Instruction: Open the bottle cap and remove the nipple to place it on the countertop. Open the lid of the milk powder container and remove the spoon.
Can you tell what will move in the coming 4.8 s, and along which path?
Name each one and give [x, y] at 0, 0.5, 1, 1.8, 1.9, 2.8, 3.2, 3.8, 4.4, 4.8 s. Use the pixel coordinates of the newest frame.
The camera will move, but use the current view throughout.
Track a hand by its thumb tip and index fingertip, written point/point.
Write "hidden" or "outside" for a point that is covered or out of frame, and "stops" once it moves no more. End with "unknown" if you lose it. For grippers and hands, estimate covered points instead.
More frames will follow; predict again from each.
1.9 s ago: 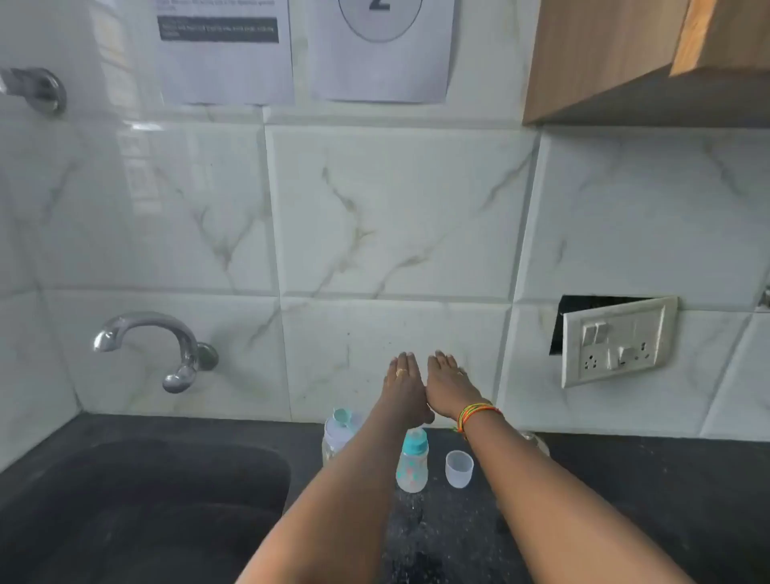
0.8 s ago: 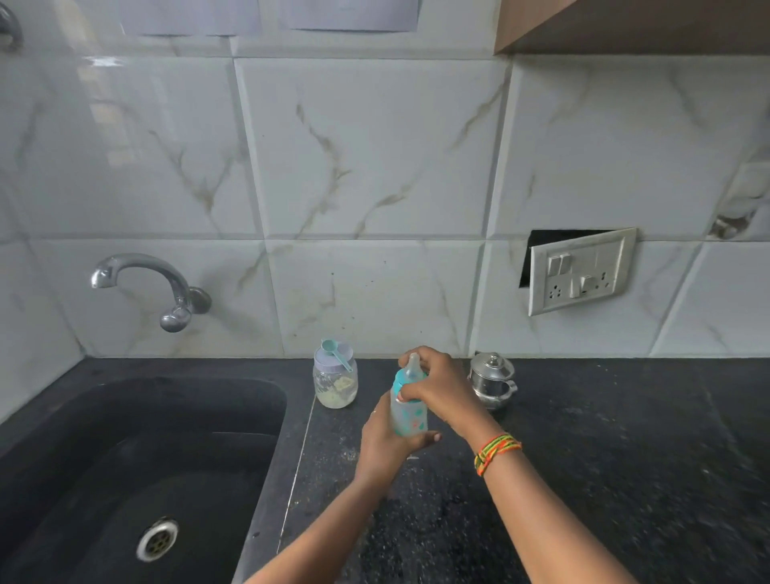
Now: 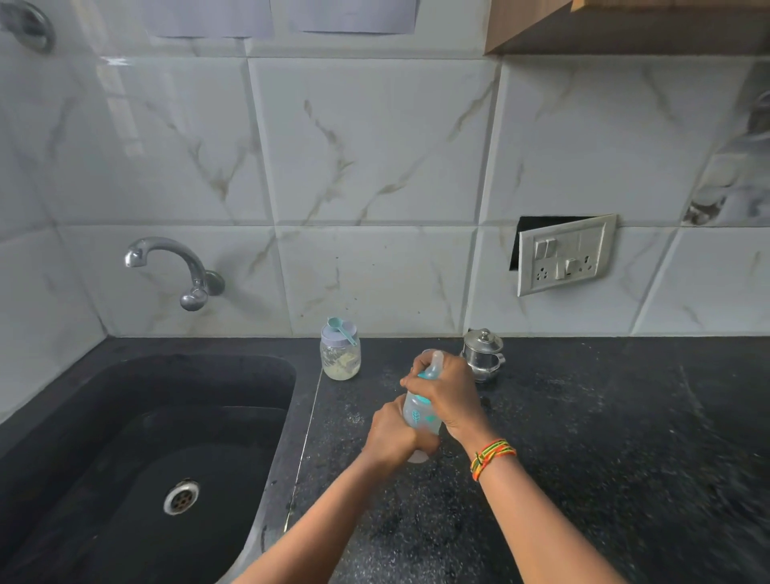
translucent printed baby bottle: [421, 421] [437, 432] [431, 390] [425, 402] [420, 412] [412, 444] stops
teal bottle ring with nipple: [430, 376] [438, 367] [445, 358] [429, 359] [439, 358] [466, 440] stops
round lavender jar lid: [339, 334] [339, 334] [339, 334] [339, 334] [339, 334] [339, 334] [339, 334] [338, 331] [351, 337] [355, 332]
small teal measuring spoon: [339, 328] [339, 328] [339, 328] [339, 328] [339, 328] [339, 328] [339, 328] [339, 325] [361, 314] [362, 314]
left hand: [434, 451]/[427, 423] [435, 473]/[470, 444] [441, 418]/[439, 387] [452, 425]/[432, 399] [452, 431]/[423, 402] [403, 461]/[379, 408] [370, 396]/[332, 365] [365, 360]/[320, 340] [371, 364]/[340, 340] [377, 367]/[354, 336]
right hand: [401, 383]/[408, 377] [426, 392]/[408, 375] [417, 359]/[440, 356] [441, 382]/[413, 365] [446, 385]/[422, 362] [468, 463]/[463, 434] [425, 397]/[428, 382] [345, 337]/[356, 333] [366, 319]/[363, 319] [340, 332]/[359, 320]

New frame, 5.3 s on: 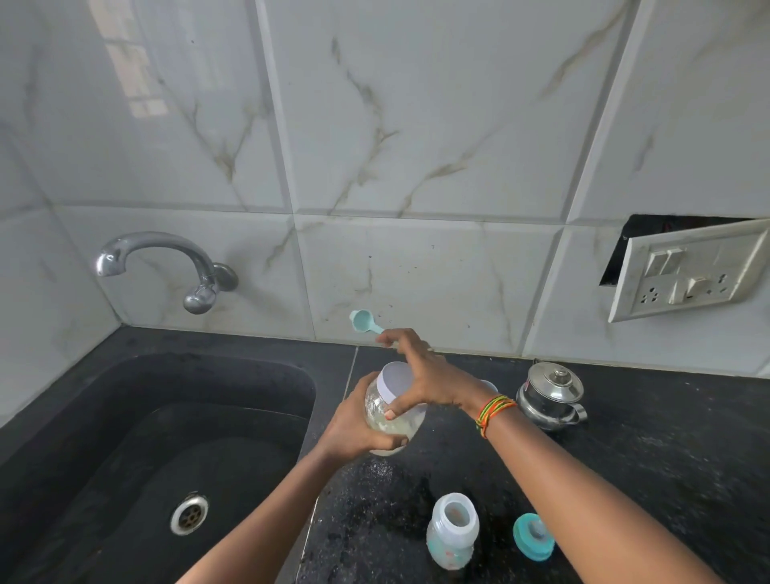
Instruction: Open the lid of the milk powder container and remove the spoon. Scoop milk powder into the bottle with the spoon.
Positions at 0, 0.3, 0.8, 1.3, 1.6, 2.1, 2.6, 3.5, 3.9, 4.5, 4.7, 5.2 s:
clear milk powder jar: [392, 417] [391, 401] [387, 421] [369, 406] [369, 410] [361, 405] [372, 408] [377, 419] [377, 420] [368, 422] [365, 429] [359, 436]
round lavender jar lid: [397, 382] [400, 382] [401, 389] [433, 415] [436, 433] [438, 441] stops
small teal measuring spoon: [368, 324] [420, 345] [364, 326] [417, 359] [417, 378] [379, 396] [376, 406] [381, 423] [383, 431] [390, 405] [397, 404] [443, 436]
left hand: [407, 442]/[389, 377] [409, 435]/[395, 372] [400, 448]/[391, 379] [382, 447]/[365, 378] [379, 448]/[360, 377] [376, 439]/[350, 369] [392, 443]/[365, 370] [392, 457]/[373, 379] [390, 456]/[368, 383] [393, 454]/[358, 396] [395, 461]/[353, 406] [395, 470]/[320, 412]
right hand: [382, 412]/[377, 343] [374, 362]/[409, 345] [413, 411]/[383, 349] [431, 434]/[423, 380] [418, 415]/[421, 398] [408, 397]/[393, 393] [394, 440]/[392, 432] [384, 421]/[380, 417] [388, 426]/[387, 427] [413, 396]/[410, 399] [421, 395]/[420, 396] [469, 423]/[472, 427]

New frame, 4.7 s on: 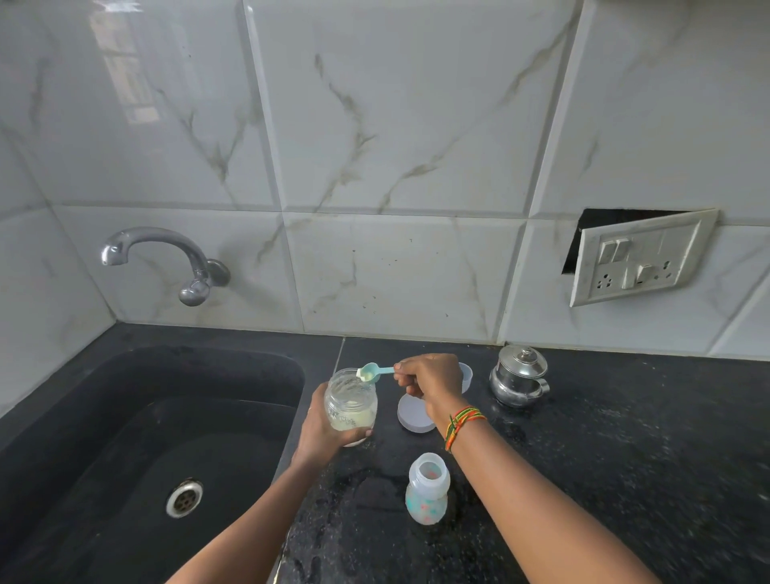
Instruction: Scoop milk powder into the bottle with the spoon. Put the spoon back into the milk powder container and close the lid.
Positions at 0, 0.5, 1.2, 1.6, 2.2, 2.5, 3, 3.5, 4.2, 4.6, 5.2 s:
round lavender jar lid: [416, 412] [416, 412] [416, 412] [416, 412] [416, 412] [416, 412] [416, 412] [416, 412] [416, 412] [416, 412] [381, 366]
small teal measuring spoon: [375, 372] [414, 390] [454, 452] [446, 464] [429, 481] [430, 487] [434, 484] [433, 483] [433, 387] [405, 363] [370, 328]
left hand: [376, 431]/[339, 385] [377, 437]/[308, 389] [446, 511]/[431, 450] [453, 518]/[432, 460] [455, 518]/[432, 476] [446, 505]/[428, 469] [450, 511]/[428, 468] [453, 513]/[430, 472] [380, 475]/[341, 438] [363, 447]/[313, 403] [375, 425]/[329, 378]
right hand: [399, 370]/[397, 369] [440, 391]/[442, 393] [491, 444]/[482, 448] [469, 436]/[455, 442] [451, 515]/[449, 528] [443, 527]/[447, 542] [449, 523]/[456, 542] [447, 517]/[454, 533] [455, 397]/[454, 394] [407, 402]/[401, 379] [358, 374]/[367, 342]

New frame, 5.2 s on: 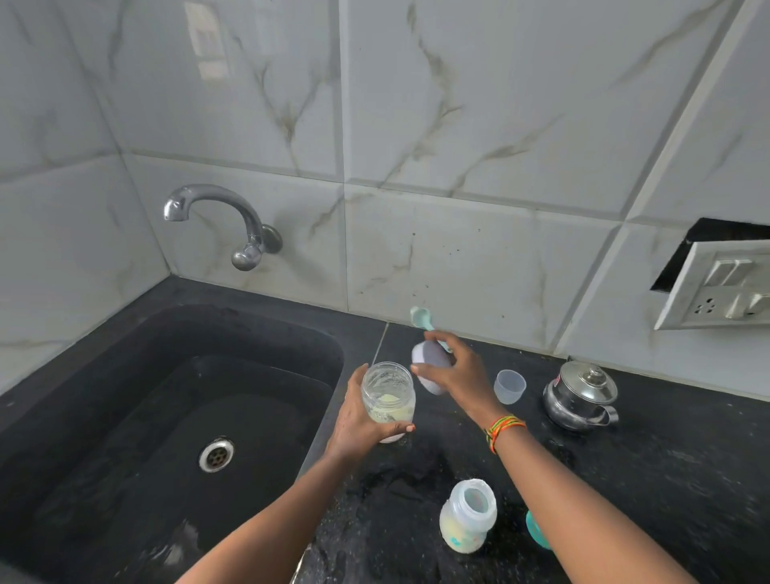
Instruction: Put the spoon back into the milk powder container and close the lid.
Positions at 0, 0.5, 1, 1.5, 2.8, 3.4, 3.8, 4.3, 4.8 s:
clear milk powder jar: [389, 401] [387, 412] [385, 412] [387, 409] [397, 367] [402, 348] stops
round lavender jar lid: [432, 365] [380, 381] [377, 377] [384, 381] [395, 345] [404, 327] stops
small teal measuring spoon: [425, 321] [358, 351] [371, 346] [392, 334] [433, 298] [404, 316] stops
left hand: [418, 427]/[373, 367] [409, 425]/[376, 371] [409, 419]/[380, 376] [414, 425]/[379, 375] [420, 381]/[382, 337] [425, 359]/[391, 319] [428, 360]/[382, 325] [416, 385]/[372, 337] [416, 489]/[430, 425]
right hand: [406, 369]/[419, 336] [363, 396]/[365, 362] [358, 384]/[375, 358] [384, 385]/[391, 345] [417, 324]/[421, 313] [419, 331]/[422, 331] [419, 328]/[425, 335] [433, 334]/[446, 351] [531, 397]/[555, 404]

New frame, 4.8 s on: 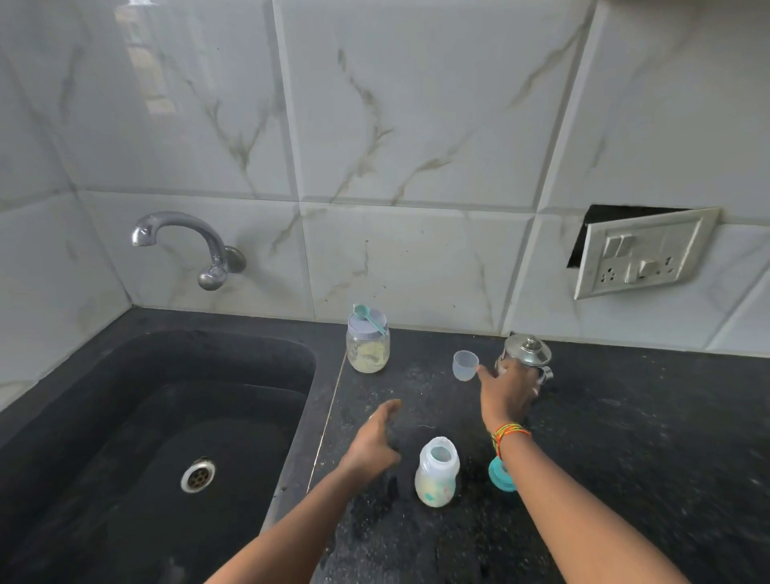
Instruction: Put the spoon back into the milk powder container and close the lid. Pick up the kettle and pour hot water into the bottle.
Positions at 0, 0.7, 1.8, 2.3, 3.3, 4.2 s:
translucent printed baby bottle: [437, 473] [438, 474] [432, 473] [432, 474] [432, 485] [435, 493]
small lidded steel kettle: [525, 362] [523, 362] [508, 441] [495, 453] [490, 454] [491, 465]
left hand: [392, 462]/[399, 405] [444, 507]/[440, 453] [446, 511]/[431, 459] [445, 510]/[422, 457] [432, 504]/[430, 458] [435, 528]/[424, 466]
right hand: [481, 367]/[501, 370] [512, 361]/[535, 373] [511, 448]/[542, 420] [486, 460]/[510, 430] [471, 465]/[491, 427] [477, 478]/[496, 442]

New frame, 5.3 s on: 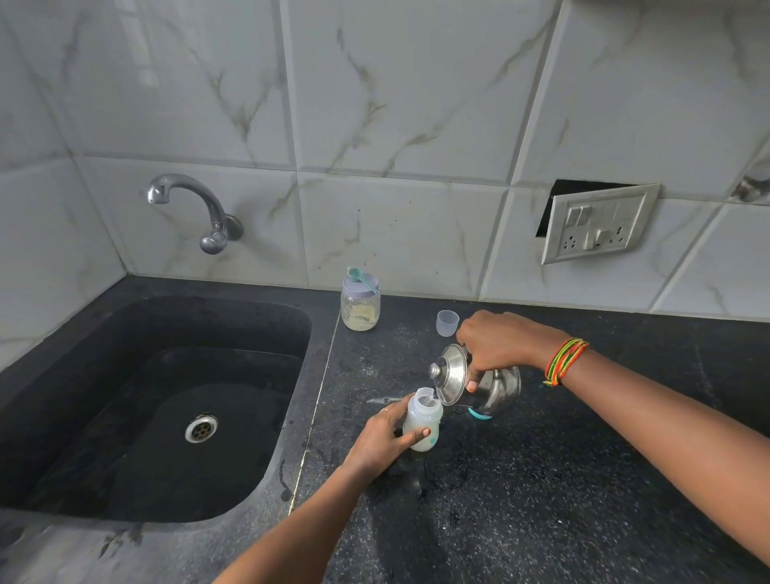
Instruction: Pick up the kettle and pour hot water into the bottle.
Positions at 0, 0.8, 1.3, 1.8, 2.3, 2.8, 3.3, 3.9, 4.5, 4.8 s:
small lidded steel kettle: [476, 380] [476, 378] [478, 377] [478, 377] [478, 377] [479, 374] [480, 372] [483, 366] stops
left hand: [431, 431]/[423, 390] [430, 435]/[421, 394] [432, 433]/[421, 394] [432, 430]/[417, 404] [429, 429]/[410, 410] stops
right hand: [462, 387]/[479, 356] [464, 386]/[480, 354] [465, 387]/[479, 354] [463, 386]/[478, 354] [464, 386]/[479, 354] [465, 383]/[481, 354] [465, 379]/[483, 349] [468, 372]/[487, 341] [469, 364]/[489, 335] [470, 366]/[490, 339]

